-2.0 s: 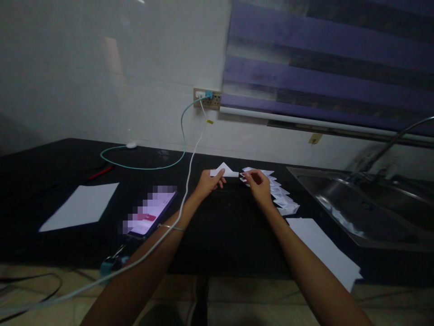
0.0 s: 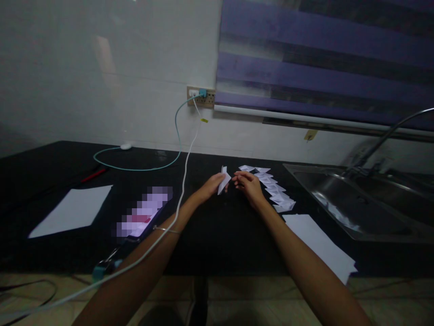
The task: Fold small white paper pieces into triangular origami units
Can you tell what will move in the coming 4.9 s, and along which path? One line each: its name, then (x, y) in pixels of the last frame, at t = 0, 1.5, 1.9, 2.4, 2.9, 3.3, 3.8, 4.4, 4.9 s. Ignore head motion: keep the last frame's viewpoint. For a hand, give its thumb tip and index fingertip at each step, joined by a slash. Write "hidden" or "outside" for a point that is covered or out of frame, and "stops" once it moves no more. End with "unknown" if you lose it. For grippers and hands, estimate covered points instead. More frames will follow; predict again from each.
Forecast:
small folded white paper: (224, 180) (232, 185) (228, 181) (229, 183) (231, 186) (231, 190) (228, 180) (234, 179) (228, 182)
left hand: (230, 175)/(227, 182) (230, 182)/(228, 190) (227, 179)/(225, 186) (229, 180)/(227, 188) (231, 180)/(230, 190) (230, 189)/(231, 192) (226, 187)/(229, 190) (226, 169)/(230, 183) (231, 178)/(231, 190)

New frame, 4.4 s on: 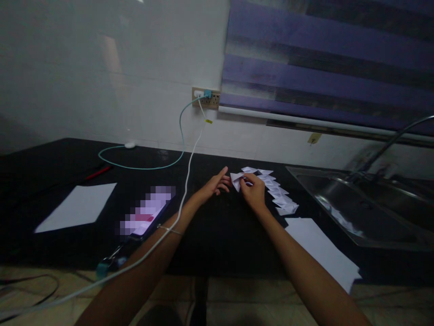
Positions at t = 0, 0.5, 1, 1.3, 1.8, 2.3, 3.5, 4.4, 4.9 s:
small folded white paper: (237, 180) (231, 184) (231, 186) (232, 189) (229, 180) (235, 177) (234, 181) stops
left hand: (229, 170)/(233, 184) (234, 180)/(234, 191) (232, 176)/(231, 190) (234, 180)/(231, 192) (234, 183)/(226, 196) (235, 185)/(233, 174) (232, 179)/(231, 179) stops
right hand: (241, 180)/(236, 177) (239, 178)/(234, 176) (234, 181)/(235, 182) (233, 181)/(234, 186) (231, 183)/(230, 181) (237, 180)/(241, 175) (237, 179)/(238, 180) (237, 177)/(238, 180) (236, 178)/(239, 175)

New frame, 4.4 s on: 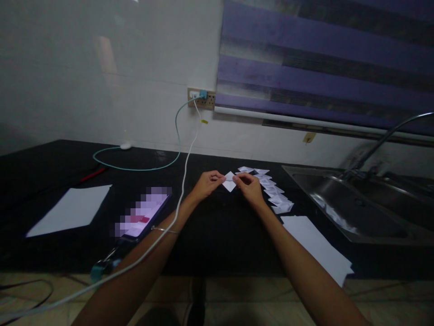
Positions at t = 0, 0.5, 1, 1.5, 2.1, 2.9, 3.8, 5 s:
left hand: (226, 179)/(225, 180) (226, 180)/(228, 179) (229, 183)/(229, 187) (227, 176)/(225, 188) (226, 181)/(227, 181) (225, 178)/(227, 172) (226, 172)/(228, 184) (228, 176)/(226, 196)

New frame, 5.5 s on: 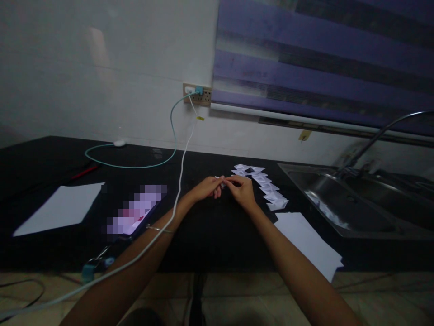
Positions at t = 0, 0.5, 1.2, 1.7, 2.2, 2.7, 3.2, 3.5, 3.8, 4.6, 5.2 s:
small folded white paper: (221, 181) (220, 190) (221, 190) (224, 189) (224, 184) (225, 180) (223, 182) (222, 183) (219, 188) (222, 190) (225, 186)
left hand: (224, 175)/(221, 191) (222, 177)/(222, 191) (227, 186)/(222, 194) (226, 185)/(224, 194) (223, 189)/(227, 183) (228, 178)/(230, 190) (233, 182)/(229, 193) (231, 186)/(221, 198) (230, 194)/(218, 201) (228, 185)/(219, 194) (225, 183)/(225, 188)
right hand: (224, 180)/(223, 181) (218, 190)/(222, 192) (222, 193)/(224, 190) (224, 188)/(225, 189) (225, 189)/(225, 186) (230, 185)/(223, 177) (226, 182)/(222, 178) (228, 184)/(222, 185) (223, 188)/(224, 191) (225, 186)/(225, 187) (228, 183)/(228, 185)

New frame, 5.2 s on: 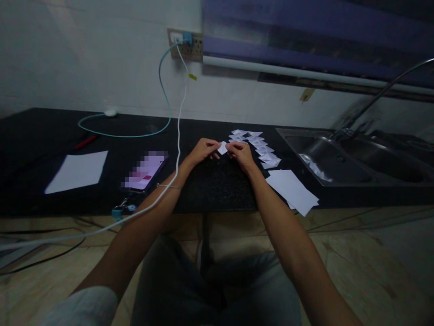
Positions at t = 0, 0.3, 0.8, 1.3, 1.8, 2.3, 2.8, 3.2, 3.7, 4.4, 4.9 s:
small folded white paper: (223, 149) (224, 147) (221, 138) (221, 137) (217, 137) (219, 141) (223, 140) (221, 141) (223, 149) (236, 150) (236, 149)
left hand: (223, 145)/(223, 150) (224, 143)/(224, 148) (216, 131)/(217, 136) (223, 134)/(223, 142) (222, 133)/(221, 139) (225, 141)/(223, 145) (225, 144)/(220, 151) (222, 137)/(220, 148) (223, 150)/(224, 149) (226, 152)/(227, 153) (227, 157)/(233, 153)
right hand: (226, 145)/(226, 148) (227, 144)/(226, 145) (228, 142)/(228, 145) (226, 144)/(226, 144) (225, 144)/(226, 147) (222, 148)/(221, 151) (224, 146)/(224, 152) (223, 146)/(222, 148) (224, 150)/(222, 149) (243, 151)/(238, 150) (242, 150)/(239, 147)

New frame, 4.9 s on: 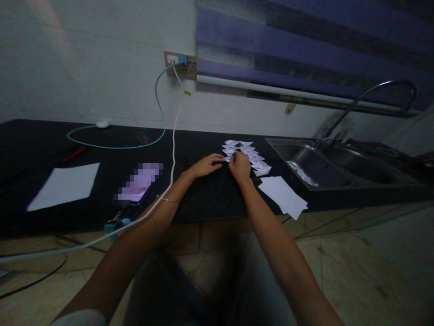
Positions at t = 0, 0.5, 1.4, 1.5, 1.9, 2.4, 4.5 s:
white paper sheet: (283, 196) (272, 187) (228, 171) (221, 170) (219, 174) (222, 173) (219, 163)
left hand: (221, 166)/(226, 162) (221, 164)/(225, 161) (221, 148)/(227, 160) (221, 152)/(226, 159) (223, 155)/(228, 164) (228, 166)/(227, 169) (223, 152)/(221, 157)
right hand: (235, 159)/(232, 156) (263, 193)/(267, 185) (242, 159)/(240, 155) (231, 160)/(229, 155) (228, 159)/(226, 156) (234, 154)/(236, 150) unknown

